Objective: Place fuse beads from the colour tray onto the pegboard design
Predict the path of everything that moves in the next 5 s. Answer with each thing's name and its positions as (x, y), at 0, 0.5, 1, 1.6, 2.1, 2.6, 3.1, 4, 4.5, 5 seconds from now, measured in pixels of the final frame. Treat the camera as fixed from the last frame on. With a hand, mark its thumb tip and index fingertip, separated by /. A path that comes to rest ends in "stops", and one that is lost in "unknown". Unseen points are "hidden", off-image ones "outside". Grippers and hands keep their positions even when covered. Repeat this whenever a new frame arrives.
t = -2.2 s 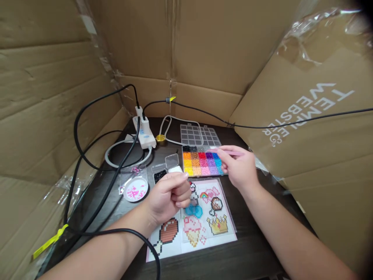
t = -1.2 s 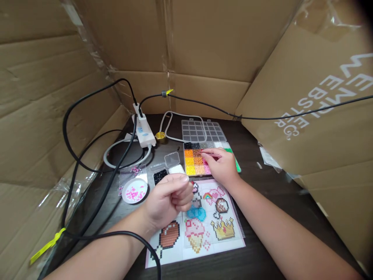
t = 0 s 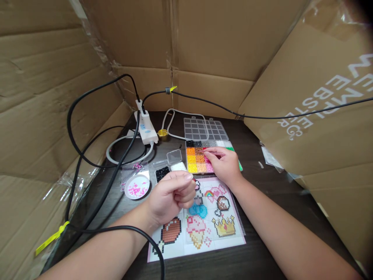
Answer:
pink tweezers: (214, 152) (214, 152) (214, 152) (257, 193) (252, 205) (249, 203) stops
left hand: (195, 178)/(176, 192) (195, 179)/(176, 192) (195, 179)/(177, 192) (198, 179)/(178, 190) (198, 179)/(178, 190) (199, 180)/(178, 191) (199, 181)/(178, 191) (200, 180)/(179, 190) (201, 180)/(179, 190) (209, 190)/(201, 208)
right hand: (205, 152)/(203, 152) (205, 151)/(203, 151) (205, 151)/(204, 151) (248, 194)/(246, 192) (241, 207)/(237, 205) (239, 205)/(235, 203) stops

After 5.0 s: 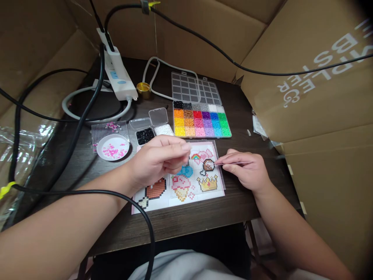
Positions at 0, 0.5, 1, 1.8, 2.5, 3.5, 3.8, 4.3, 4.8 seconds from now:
left hand: (195, 149)/(184, 167) (205, 183)/(212, 168) (208, 184)/(209, 167) (200, 175)/(208, 165) (203, 175)/(209, 167) stops

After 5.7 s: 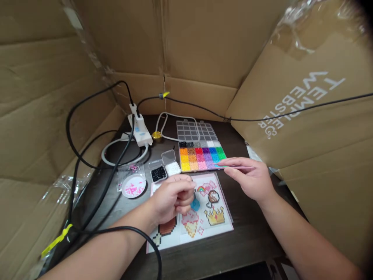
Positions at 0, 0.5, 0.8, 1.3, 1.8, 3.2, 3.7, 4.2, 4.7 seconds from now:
pink tweezers: (235, 166) (204, 150) (205, 151) (203, 152) (204, 152) (241, 200) stops
right hand: (223, 167)/(220, 164) (198, 150)/(195, 149) (199, 150)/(196, 150) (197, 151)/(195, 152) (197, 151)/(195, 151) (230, 199)/(226, 197) stops

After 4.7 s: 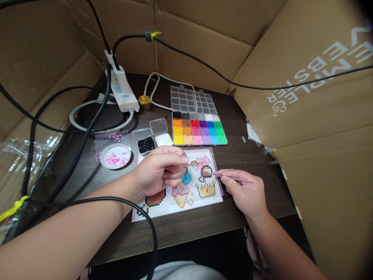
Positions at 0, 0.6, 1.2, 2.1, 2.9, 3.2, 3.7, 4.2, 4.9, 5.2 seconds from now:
pink tweezers: (233, 177) (232, 177) (240, 145) (200, 123) (199, 124) (200, 124) (215, 121) (237, 166) (231, 170) (229, 168)
left hand: (190, 162)/(167, 164) (190, 162)/(167, 165) (188, 163)/(165, 165) (184, 159)/(162, 163) (185, 159)/(163, 164) (186, 160)/(163, 164) (185, 158)/(162, 163) (189, 159)/(166, 162) stops
right hand: (221, 176)/(218, 174) (222, 176)/(219, 174) (225, 146)/(222, 141) (194, 122)/(192, 122) (192, 122)/(190, 123) (192, 122)/(190, 123) (206, 119)/(203, 118) (230, 165)/(228, 166) (222, 171)/(221, 172) (221, 170)/(219, 170)

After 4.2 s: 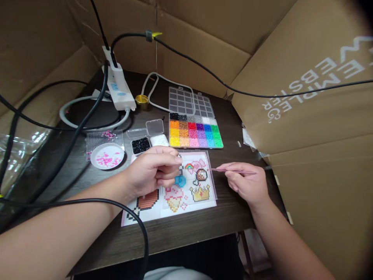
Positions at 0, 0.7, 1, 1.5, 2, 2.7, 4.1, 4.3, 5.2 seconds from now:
pink tweezers: (232, 171) (226, 174) stops
right hand: (225, 170)/(224, 171) (217, 176)/(216, 177) (216, 174)/(215, 175) stops

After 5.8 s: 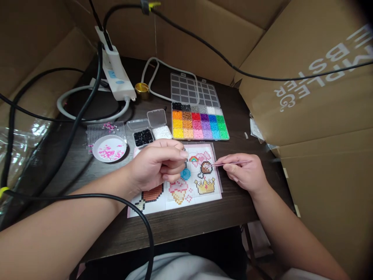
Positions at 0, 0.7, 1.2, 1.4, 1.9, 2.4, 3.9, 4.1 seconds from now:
pink tweezers: (230, 163) (207, 110) (201, 118) (200, 118) (199, 117) (199, 117) (233, 173) (233, 173)
right hand: (222, 166)/(219, 164) (197, 107)/(196, 109) (193, 116)/(190, 116) (193, 116)/(190, 116) (192, 115)/(190, 116) (193, 116)/(190, 117) (221, 173)/(217, 171) (220, 172)/(216, 170)

